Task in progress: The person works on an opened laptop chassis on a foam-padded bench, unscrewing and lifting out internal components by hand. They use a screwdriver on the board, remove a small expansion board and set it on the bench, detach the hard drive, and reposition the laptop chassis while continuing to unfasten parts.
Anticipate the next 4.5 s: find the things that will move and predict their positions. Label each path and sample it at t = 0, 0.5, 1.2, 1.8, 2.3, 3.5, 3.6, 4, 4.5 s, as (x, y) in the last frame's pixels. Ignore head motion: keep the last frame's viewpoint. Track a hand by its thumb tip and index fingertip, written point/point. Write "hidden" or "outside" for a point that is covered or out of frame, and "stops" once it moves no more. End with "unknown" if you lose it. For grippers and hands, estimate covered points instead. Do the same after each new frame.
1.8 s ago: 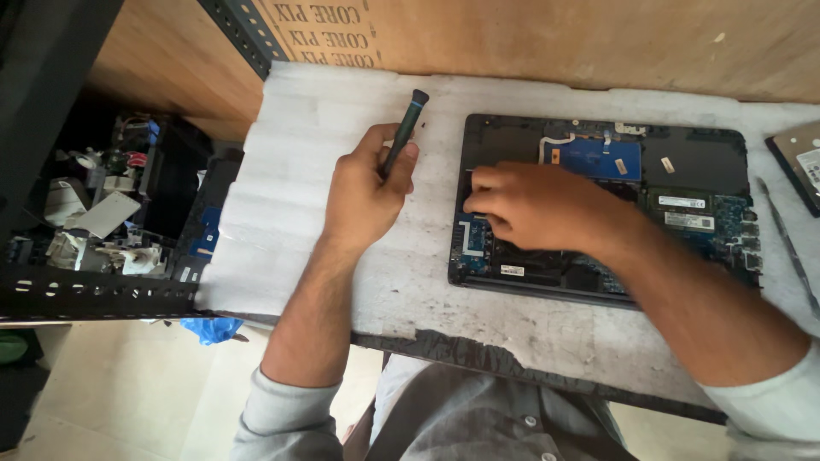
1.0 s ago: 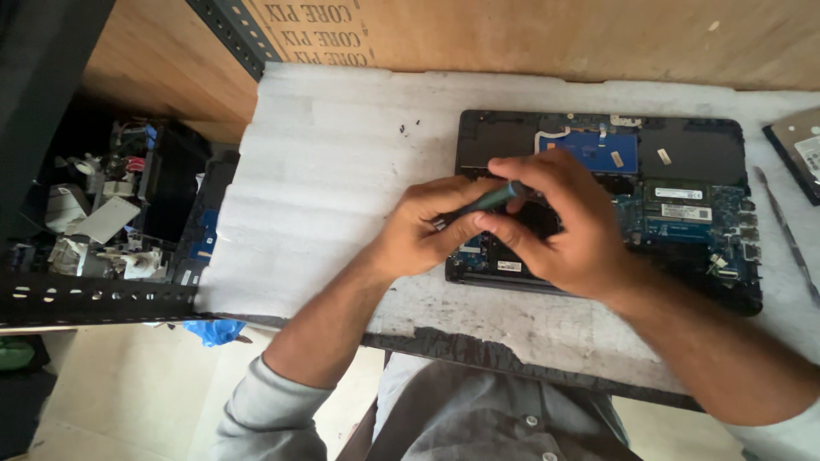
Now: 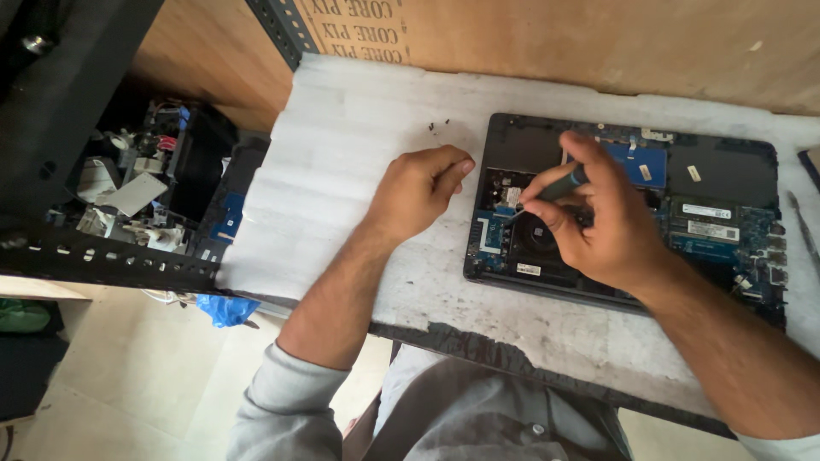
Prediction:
dark green screwdriver: (553, 191) (543, 199) (537, 199) (535, 184) (526, 184) (504, 190) stops
left hand: (470, 165)/(468, 165) (467, 171)/(463, 173) (467, 170)/(464, 169) (510, 221)/(518, 188) (503, 213)/(508, 187) (510, 215)/(493, 200) (514, 213)/(498, 196) (519, 215)/(509, 197) (509, 220)/(507, 189)
right hand: (533, 208)/(559, 140) (523, 214)/(541, 148) (521, 219)/(526, 158) (513, 200)/(521, 142) (502, 198)/(512, 143) (480, 208)/(500, 174) (482, 190)/(510, 169) (496, 219)/(501, 198) (487, 220)/(494, 176)

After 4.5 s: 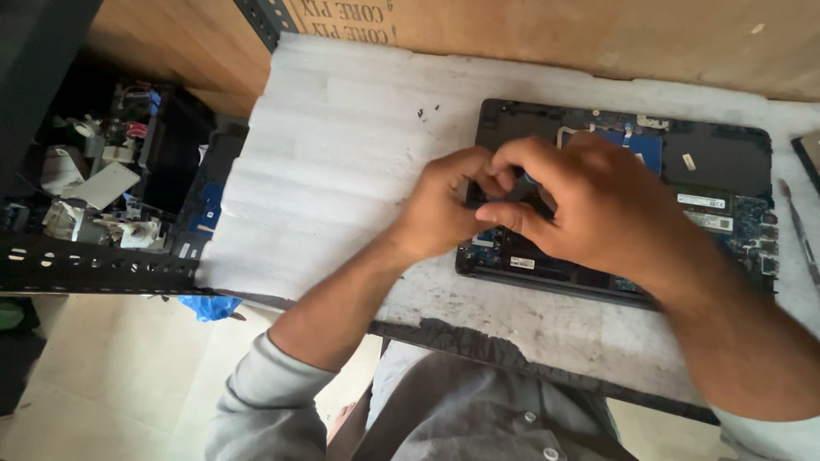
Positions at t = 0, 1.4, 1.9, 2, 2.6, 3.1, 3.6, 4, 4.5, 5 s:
dark green screwdriver: (512, 187) (531, 182) (544, 176) (545, 180) (525, 224) (524, 222) (515, 232) (521, 237) (529, 244) (512, 240)
left hand: (513, 212)/(511, 181) (487, 228)/(494, 215) (495, 221)/(496, 212) (485, 214)/(488, 204) (387, 164)/(386, 165) (390, 171)/(385, 161) (493, 254)/(502, 228) (496, 253)/(485, 233) (510, 264)/(525, 222) (502, 253)/(519, 215)
right hand: (495, 216)/(502, 172) (519, 202)/(512, 155) (534, 197)/(526, 151) (535, 199)/(533, 157) (515, 243)/(508, 209) (514, 238)/(507, 209) (511, 250)/(502, 225) (493, 258)/(497, 241) (511, 266)/(503, 216) (471, 245)/(473, 217)

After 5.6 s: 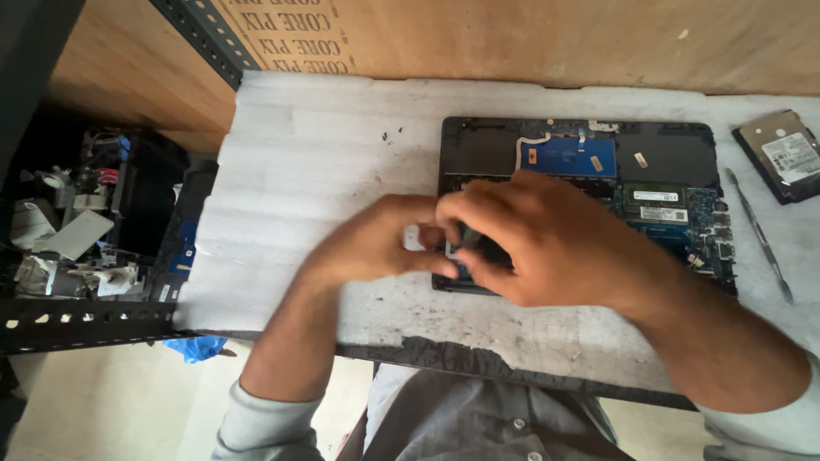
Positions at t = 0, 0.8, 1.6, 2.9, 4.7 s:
dark green screwdriver: (466, 237) (472, 222) (548, 167) (728, 141) (765, 207)
small blue expansion board: (459, 237) (459, 237) (459, 237) (460, 239) (485, 235)
left hand: (451, 277)/(452, 241) (461, 265)/(464, 248) (336, 195)/(348, 193) (450, 213)/(449, 207) (438, 165)/(514, 215)
right hand: (461, 265)/(457, 222) (483, 244)/(455, 205) (573, 182)/(595, 137) (736, 158)/(751, 153) (736, 181)/(745, 150)

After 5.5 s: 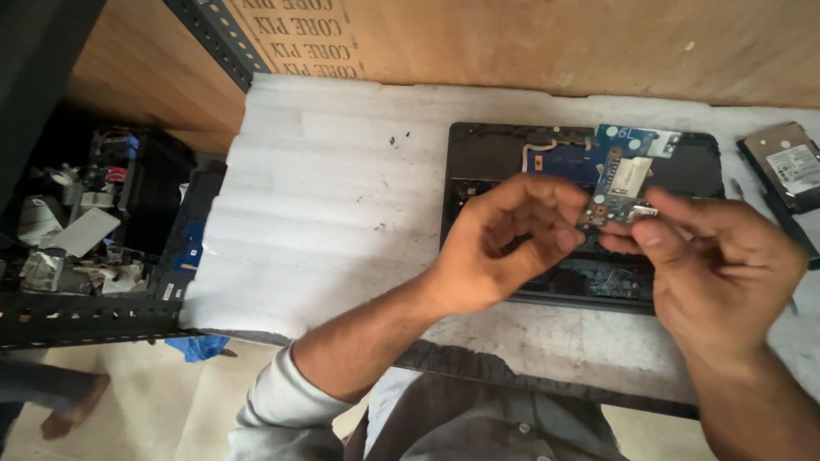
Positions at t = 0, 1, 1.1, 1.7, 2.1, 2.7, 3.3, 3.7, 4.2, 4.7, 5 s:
small blue expansion board: (627, 177) (594, 190) (593, 191) (590, 187) (590, 191) (698, 145) (681, 143) (668, 146) (666, 151) (649, 155) (550, 258)
left hand: (565, 240)/(571, 204) (558, 229)/(555, 226) (556, 230)/(554, 226) (555, 225)/(551, 220) (555, 226)/(553, 217) (462, 255)/(457, 232) (468, 263)/(462, 245) (470, 264)/(461, 231) (473, 273)/(468, 232) (474, 272)/(469, 217) (463, 220)/(446, 195)
right hand: (653, 229)/(659, 208) (607, 240)/(614, 227) (608, 239)/(615, 227) (602, 235)/(611, 223) (602, 236)/(610, 225) (700, 208)/(717, 198) (694, 196)/(712, 190) (686, 195)/(702, 186) (687, 199)/(703, 190) (668, 202)/(682, 188) (598, 272)/(592, 251)

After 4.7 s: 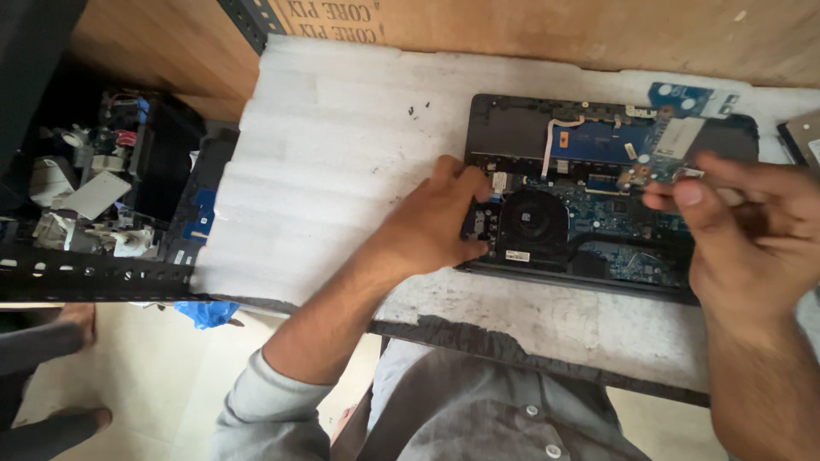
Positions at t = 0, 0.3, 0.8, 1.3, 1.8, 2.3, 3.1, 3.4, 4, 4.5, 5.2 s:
small blue expansion board: (674, 136) (559, 241) (518, 217) (353, 146) (346, 154) stops
left hand: (480, 252)/(478, 196) (472, 198)/(456, 172) (488, 202)/(496, 189) (337, 124)/(326, 114) (477, 106)/(472, 101) (495, 97)/(480, 98) (493, 84)/(500, 77) (494, 81)/(511, 68) (468, 203)/(468, 200) (470, 263)/(458, 204) (474, 267)/(452, 207)
right hand: (690, 187)/(706, 172) (609, 258)/(605, 236) (564, 241)/(555, 215) (700, 155)/(693, 144) (773, 107)/(790, 106) (708, 112)/(767, 106) (661, 117)/(705, 80) (523, 49)/(534, 24) (507, 64)/(518, 65) (508, 70)/(519, 68) (508, 72)/(522, 62)

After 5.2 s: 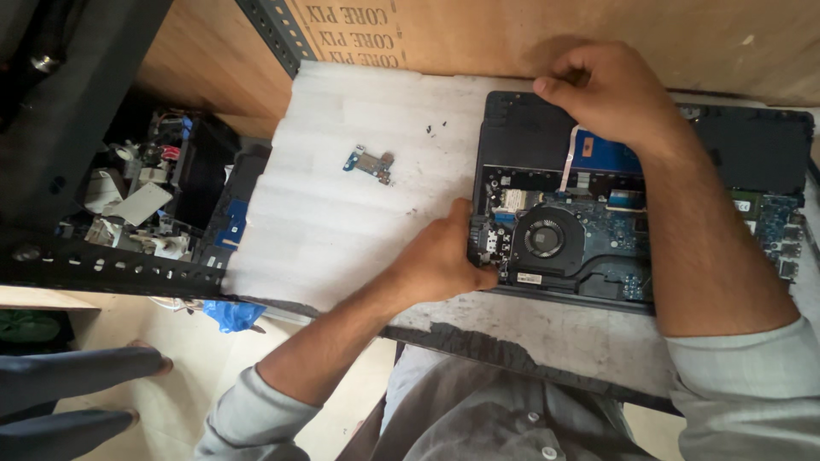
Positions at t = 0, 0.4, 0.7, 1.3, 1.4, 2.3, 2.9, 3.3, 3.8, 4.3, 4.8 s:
left hand: (491, 276)/(471, 217) (487, 272)/(470, 220) (478, 257)/(482, 219) (489, 279)/(476, 209) (493, 280)/(473, 209) (484, 268)/(487, 208) (491, 272)/(481, 204) (490, 272)/(486, 206) (489, 277)/(479, 204) (491, 272)/(486, 208) (483, 267)/(487, 211)

